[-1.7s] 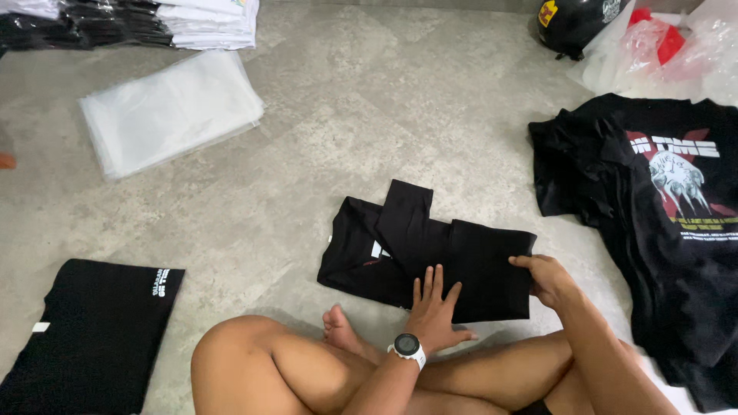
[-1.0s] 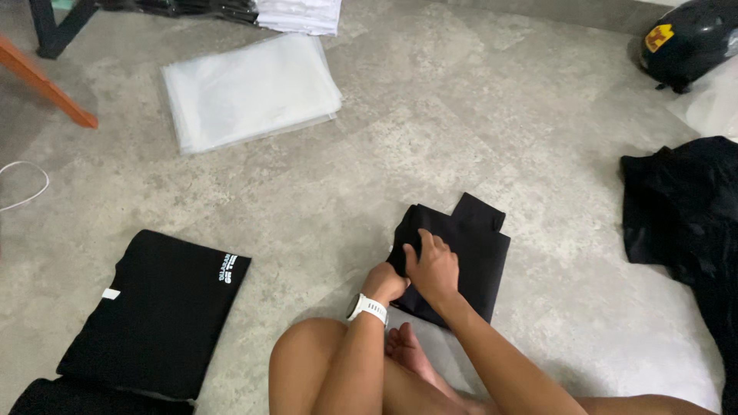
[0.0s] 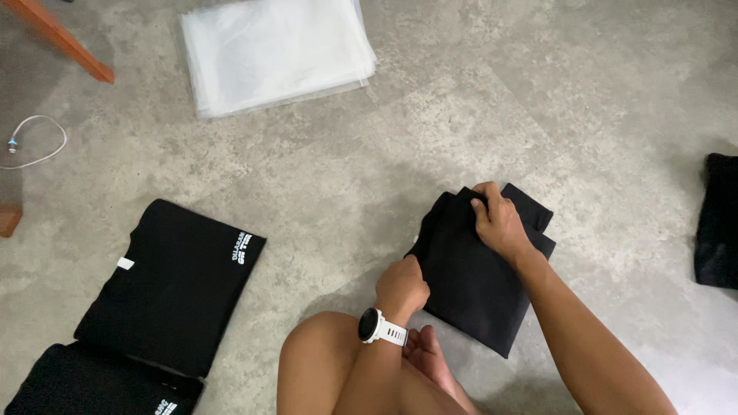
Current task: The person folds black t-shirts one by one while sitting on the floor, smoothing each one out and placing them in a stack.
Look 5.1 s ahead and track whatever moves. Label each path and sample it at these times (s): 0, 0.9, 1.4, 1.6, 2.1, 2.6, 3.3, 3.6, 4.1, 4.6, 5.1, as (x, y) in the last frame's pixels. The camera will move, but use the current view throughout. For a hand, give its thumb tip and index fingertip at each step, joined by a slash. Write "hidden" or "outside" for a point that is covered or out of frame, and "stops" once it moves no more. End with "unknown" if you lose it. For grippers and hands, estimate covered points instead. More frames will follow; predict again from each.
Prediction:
black shirt with small white logo: (482, 267) (479, 265) (501, 289) (565, 317) (544, 304) (554, 304) (566, 314) (551, 306) (533, 319) outside outside
left hand: (420, 282)/(410, 274) (406, 267)/(387, 260) (425, 256)/(398, 223) (480, 248)/(431, 219) (444, 276)/(410, 279) (446, 267)/(443, 255) (487, 303)/(482, 269) (480, 275)/(456, 256) (498, 309)/(477, 291) (276, 401)/(259, 353) outside
right hand: (473, 202)/(474, 196) (415, 309)/(420, 252) (485, 251)/(483, 241) (575, 247)/(569, 226) (551, 294)/(593, 293) (537, 301)/(587, 290) (534, 311)/(559, 289) (554, 309)/(588, 306) (543, 308)/(566, 322) (411, 339)/(398, 301) (128, 413)/(135, 384)

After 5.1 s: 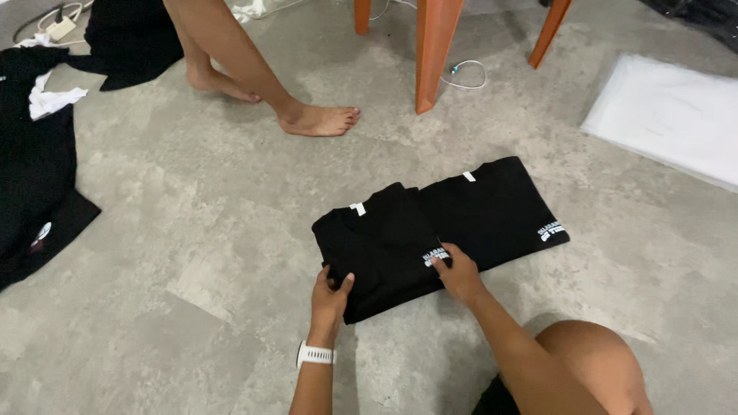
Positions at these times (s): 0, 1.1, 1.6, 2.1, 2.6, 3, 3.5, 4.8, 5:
black shirt with small white logo: (381, 251) (379, 252) (395, 265) hidden hidden hidden hidden hidden hidden
left hand: (352, 274)/(329, 265) (377, 293)/(355, 264) (562, 356)/(563, 314) outside outside outside outside unknown
right hand: (435, 258)/(440, 247) (431, 273)/(434, 279) (551, 365)/(557, 334) outside outside outside outside unknown

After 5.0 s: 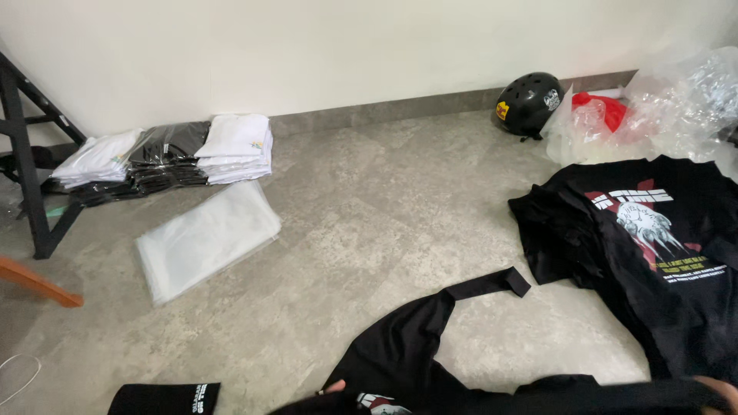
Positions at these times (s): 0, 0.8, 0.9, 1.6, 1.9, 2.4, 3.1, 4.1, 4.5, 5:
black long-sleeve graphic shirt: (421, 375) (408, 251) (415, 279) (414, 301) (421, 300) (414, 300) (415, 298) (415, 316) stops
left hand: (297, 397)/(313, 391) (299, 350)/(304, 349) (307, 367)/(321, 357) (291, 352)/(304, 338) (319, 312)/(291, 291) (290, 347)/(281, 346) (299, 347)/(287, 341) (312, 329)/(306, 331) (362, 357)/(346, 351) (311, 335)/(299, 323)
right hand: (677, 398)/(669, 386) (565, 271)/(563, 260) (551, 309)/(540, 291) (567, 336)/(556, 329) (543, 316)/(556, 310) (543, 317)/(544, 299) (538, 313)/(542, 294) (401, 390)/(403, 346) (401, 360)/(402, 347) (505, 315)/(510, 314)

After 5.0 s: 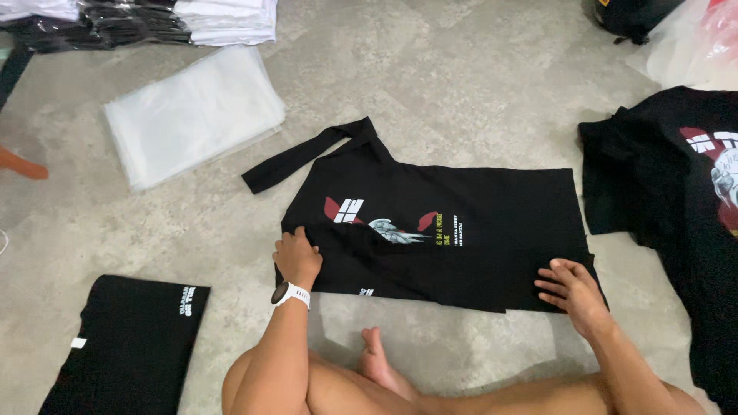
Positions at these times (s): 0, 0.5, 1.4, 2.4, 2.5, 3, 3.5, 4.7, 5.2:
left hand: (314, 248)/(301, 233) (302, 240)/(306, 236) (296, 267)/(307, 253) (316, 249)/(318, 248) (316, 248)/(318, 245) (283, 270)/(264, 279) (282, 268)/(276, 277) (254, 281)/(265, 263) (234, 299)/(276, 278)
right hand: (554, 264)/(556, 262) (520, 259)/(530, 245) (564, 281)/(586, 263) (562, 265)/(563, 259) (558, 262)/(559, 255) (588, 285)/(610, 294) (591, 292)/(599, 294) (588, 304)/(603, 314) (585, 304)/(604, 312)

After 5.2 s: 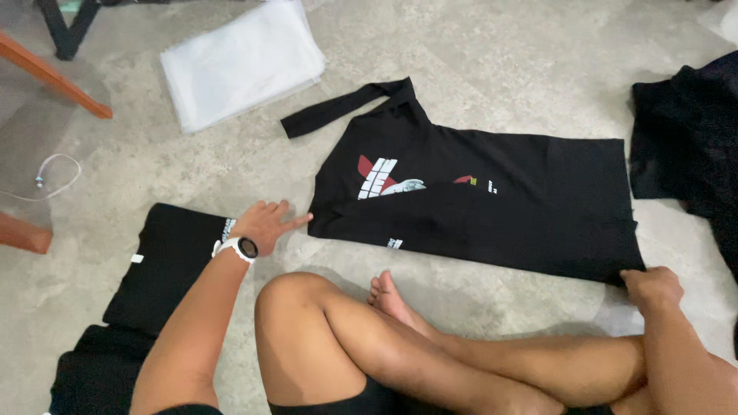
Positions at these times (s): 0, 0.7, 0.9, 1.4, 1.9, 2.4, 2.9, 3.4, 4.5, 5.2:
black long-sleeve graphic shirt: (473, 198) (467, 194) (472, 196) (473, 199) (479, 212) (480, 211) (477, 230) (480, 238) (469, 225) (467, 229)
left hand: (274, 231)/(312, 217) (310, 196)/(301, 203) (349, 208)/(334, 203) (319, 224)/(303, 226) (360, 143)/(349, 133) (385, 130)/(382, 136) (361, 212)/(362, 206) (353, 212)/(355, 207) (361, 211)/(367, 193) (361, 198)/(354, 201)
right hand: (622, 272)/(642, 282) (614, 262)/(636, 285) (617, 269)/(634, 288) (618, 280)/(637, 292) (623, 180)/(624, 167) (635, 177)/(632, 167) (633, 237)/(628, 228) (651, 232)/(652, 226) (381, 131)/(387, 133) (628, 236)/(632, 251)

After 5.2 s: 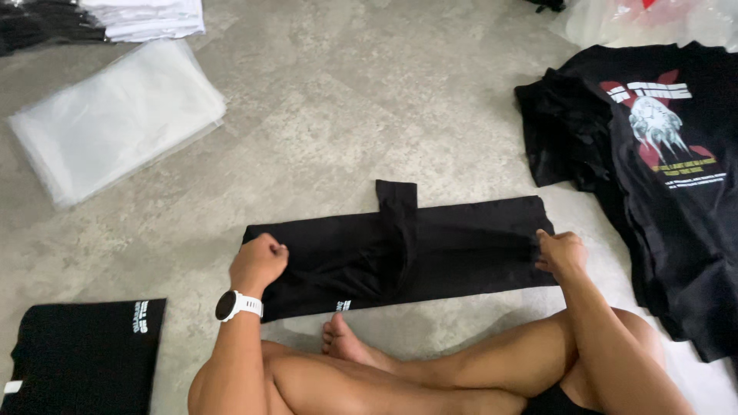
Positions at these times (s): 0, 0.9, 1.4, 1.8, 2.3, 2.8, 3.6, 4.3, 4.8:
black long-sleeve graphic shirt: (401, 256) (410, 254) (419, 254) (423, 253) (421, 255) (411, 257) (415, 255) stops
left hand: (287, 250)/(280, 253) (271, 263)/(264, 276) (253, 234)/(242, 237) (311, 258)/(300, 230) (265, 253)/(257, 250) (333, 307)/(332, 267) (304, 268)/(316, 248) (294, 248)/(300, 249) (306, 251)/(301, 245)
right hand: (538, 230)/(544, 241) (543, 234)/(568, 230) (501, 216)/(518, 200) (501, 217)/(515, 199) (427, 256)/(413, 246) (448, 293)/(439, 263) (549, 240)/(537, 235) (527, 232)/(538, 215) (525, 239)/(539, 234)

